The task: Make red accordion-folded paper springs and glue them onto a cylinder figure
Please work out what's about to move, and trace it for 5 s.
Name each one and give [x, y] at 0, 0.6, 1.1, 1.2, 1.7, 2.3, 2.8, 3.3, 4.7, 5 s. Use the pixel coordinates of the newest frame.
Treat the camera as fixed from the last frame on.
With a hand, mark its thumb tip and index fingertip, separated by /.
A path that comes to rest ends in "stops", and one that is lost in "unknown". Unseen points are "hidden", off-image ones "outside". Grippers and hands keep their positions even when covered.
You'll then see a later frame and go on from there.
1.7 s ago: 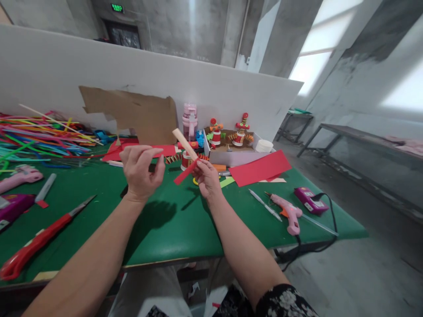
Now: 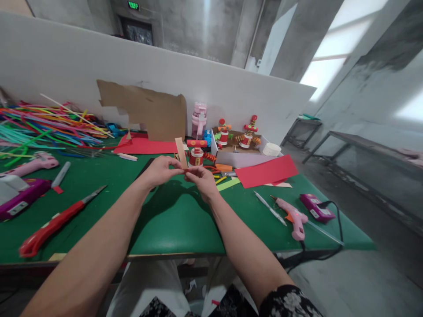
red and cream folded paper strip spring: [184, 163] [184, 164] [185, 164] [185, 164] [184, 165] [185, 166] [186, 165] [187, 166] [191, 178] [193, 180]

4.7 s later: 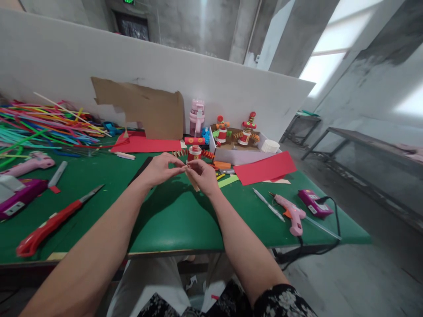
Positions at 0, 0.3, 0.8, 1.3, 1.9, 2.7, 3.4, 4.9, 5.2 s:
red and cream folded paper strip spring: [190, 175] [191, 178] [183, 158] [193, 162] [191, 164] [191, 164] [190, 161] [184, 160] [189, 164]
left hand: [186, 168]/[185, 168] [187, 169]/[185, 171] [182, 155]/[179, 156] [194, 162]/[190, 161] [192, 161]/[189, 160] [190, 162]/[187, 160] [188, 159]/[184, 158] [182, 157]/[179, 156] [188, 161]/[184, 160]
right hand: [186, 168]/[185, 166] [186, 168]/[186, 169] [203, 157]/[202, 158] [191, 160]/[193, 159] [189, 162]/[192, 161] [196, 158]/[198, 160] [208, 154]/[209, 156] [216, 154]/[217, 159] [188, 164]/[190, 163]

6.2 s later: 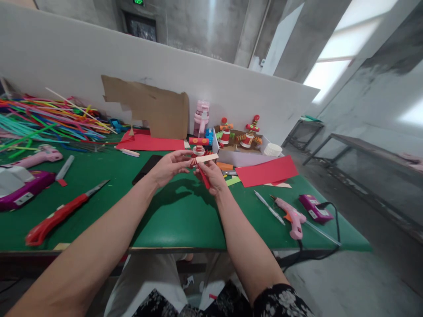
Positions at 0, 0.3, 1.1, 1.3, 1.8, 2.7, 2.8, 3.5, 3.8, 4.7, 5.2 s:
red and cream folded paper strip spring: [200, 161] [196, 158] [198, 160] [199, 160] [194, 160] [193, 157] [192, 158] [192, 160] stops
left hand: [194, 163]/[195, 153] [192, 160]/[190, 156] [194, 161]/[190, 157] [195, 164]/[194, 158] [193, 161]/[191, 159] [191, 159]/[190, 158] [190, 158]/[190, 158] [191, 162]/[190, 160] [194, 164]/[192, 161] [197, 164]/[194, 161] [197, 164]/[192, 165]
right hand: [196, 161]/[199, 158] [203, 155]/[199, 159] [197, 159]/[197, 162] [193, 163]/[194, 163] [190, 169]/[194, 164] [193, 166]/[195, 163] [193, 165]/[194, 163] [197, 163]/[196, 162] [195, 162]/[196, 163] stops

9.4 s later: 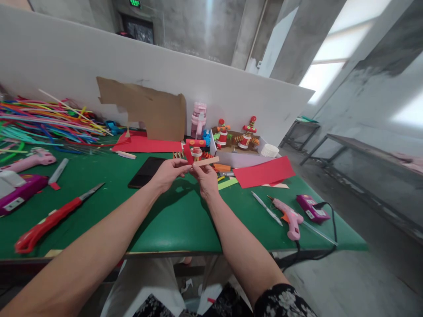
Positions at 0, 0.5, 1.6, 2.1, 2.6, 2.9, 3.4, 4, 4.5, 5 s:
red and cream folded paper strip spring: [194, 163] [191, 163] [186, 165] [187, 166] [195, 162] [192, 160] [191, 164] stops

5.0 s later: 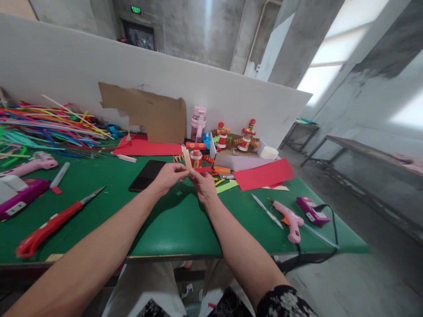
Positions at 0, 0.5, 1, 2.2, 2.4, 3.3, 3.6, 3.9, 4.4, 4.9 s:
red and cream folded paper strip spring: [190, 167] [190, 166] [191, 165] [193, 164] [198, 164] [186, 167] [194, 174] [196, 173] [188, 178] [188, 166]
left hand: [194, 172]/[188, 174] [193, 169]/[188, 172] [194, 167]/[190, 168] [192, 165]/[190, 164] [181, 155]/[182, 156] [192, 171]/[188, 169] [192, 172]/[194, 174] [191, 170]/[197, 172] [192, 175]/[190, 174] [189, 163]/[184, 164]
right hand: [189, 168]/[192, 170] [189, 168]/[194, 171] [191, 167]/[195, 169] [194, 164]/[198, 165] [198, 163]/[201, 165] [188, 169]/[189, 171] [192, 168]/[193, 171] [195, 166]/[195, 169] [191, 176]/[190, 170] [194, 168]/[198, 165]

